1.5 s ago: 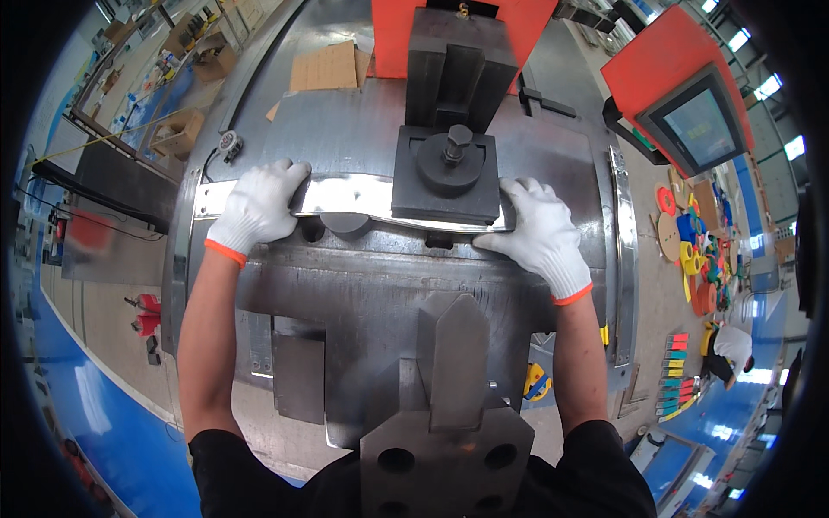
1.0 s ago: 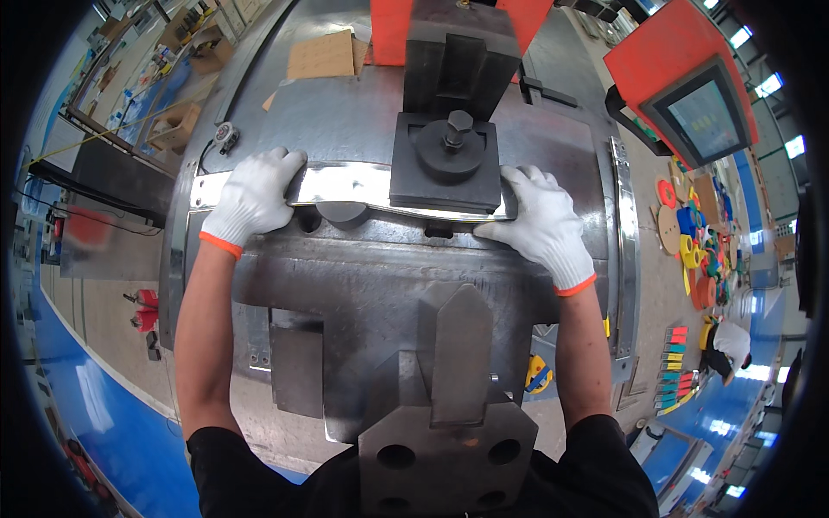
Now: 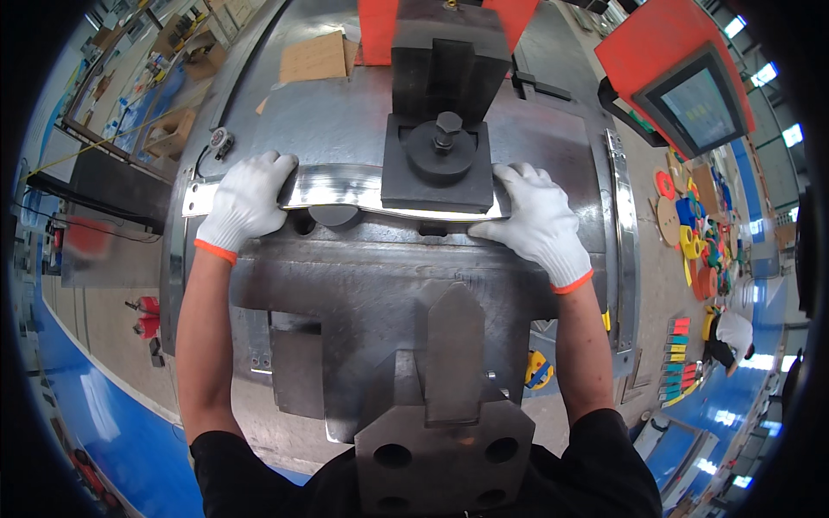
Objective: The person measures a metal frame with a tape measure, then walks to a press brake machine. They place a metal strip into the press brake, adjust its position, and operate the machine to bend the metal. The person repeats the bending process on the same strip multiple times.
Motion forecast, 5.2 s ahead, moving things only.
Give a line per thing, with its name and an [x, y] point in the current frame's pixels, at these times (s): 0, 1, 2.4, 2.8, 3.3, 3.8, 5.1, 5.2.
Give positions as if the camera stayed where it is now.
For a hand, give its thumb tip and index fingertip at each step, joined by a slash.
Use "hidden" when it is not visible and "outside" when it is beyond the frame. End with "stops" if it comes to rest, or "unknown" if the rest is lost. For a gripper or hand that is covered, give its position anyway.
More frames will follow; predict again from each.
right hand: [477, 227]/[498, 172] [703, 131]/[734, 148] [701, 126]/[725, 130] [687, 126]/[722, 129] [685, 137]/[721, 133] [687, 157]/[721, 156] [478, 223]/[509, 159] [480, 223]/[510, 159]

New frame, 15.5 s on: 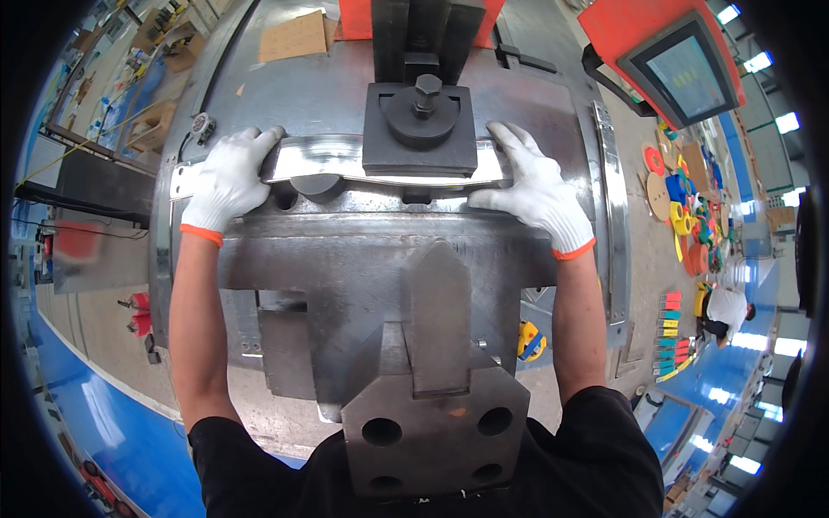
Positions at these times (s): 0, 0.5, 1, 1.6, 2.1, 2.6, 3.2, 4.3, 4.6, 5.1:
right hand: [472, 201]/[495, 125] [477, 199]/[497, 126] [473, 199]/[495, 127] [473, 199]/[496, 130] [468, 200]/[492, 132] [472, 195]/[497, 128] [471, 194]/[495, 126] [451, 184]/[483, 115] [442, 169]/[470, 105] [433, 167]/[481, 108]

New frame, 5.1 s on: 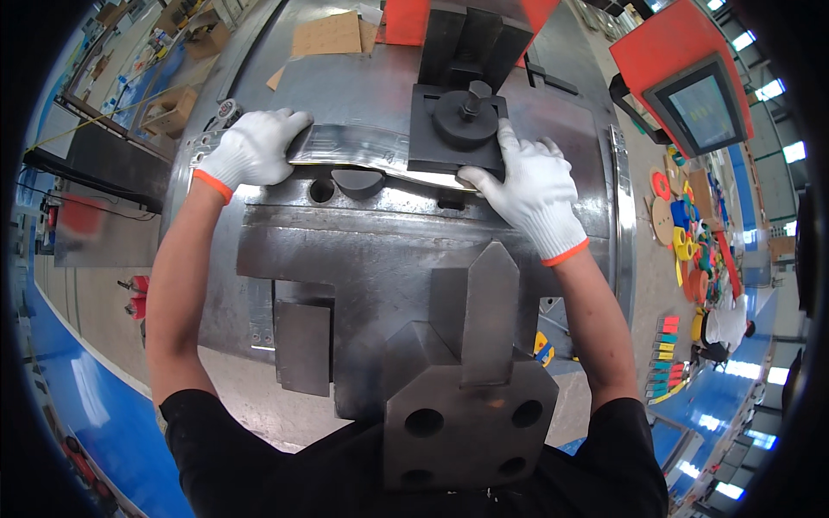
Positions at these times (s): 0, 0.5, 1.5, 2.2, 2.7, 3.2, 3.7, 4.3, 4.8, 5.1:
shiny bent metal strip: [339, 144] [252, 134] [192, 193] [211, 137] [242, 145] [255, 163] [258, 187] [261, 197] [265, 189] [255, 199]
left hand: [281, 152]/[302, 119] [192, 147]/[205, 118] [225, 252]/[194, 207] [119, 128]/[138, 107] [156, 146]/[174, 128] [173, 200]/[183, 181] [201, 244]/[216, 225] [199, 281]/[204, 253] [222, 301]/[234, 282] [347, 270]/[304, 223]
right hand: [463, 175]/[510, 123] [465, 178]/[513, 127] [526, 145]/[519, 103] [324, 164]/[344, 100] [508, 132]/[529, 94] [452, 179]/[511, 116] [454, 150]/[512, 94] [448, 103]/[468, 101] [457, 139]/[500, 102] [469, 190]/[514, 148]

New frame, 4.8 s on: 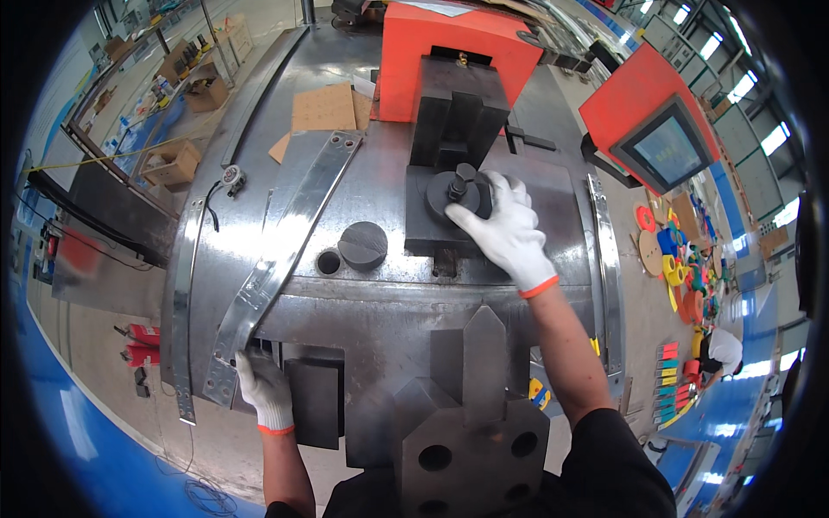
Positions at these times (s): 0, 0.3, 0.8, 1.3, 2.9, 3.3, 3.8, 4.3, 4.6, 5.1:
black die block with round cap and bolt: [448, 208] [457, 211] [461, 197] [459, 200] [453, 202] [454, 198] [454, 199] stops
left hand: [237, 356]/[248, 339] [362, 332]/[325, 290] [433, 241]/[404, 196] [425, 191]/[402, 189] [421, 173]/[412, 188] [422, 169]/[414, 185] [408, 141]/[370, 124] unknown
right hand: [454, 213]/[490, 176] [465, 258]/[504, 216] [461, 244]/[495, 217] [499, 212]/[493, 209] [482, 171]/[484, 197] [477, 169]/[486, 196] [480, 166]/[495, 186] [494, 171]/[507, 189] [480, 166]/[485, 186] [487, 174]/[504, 194]

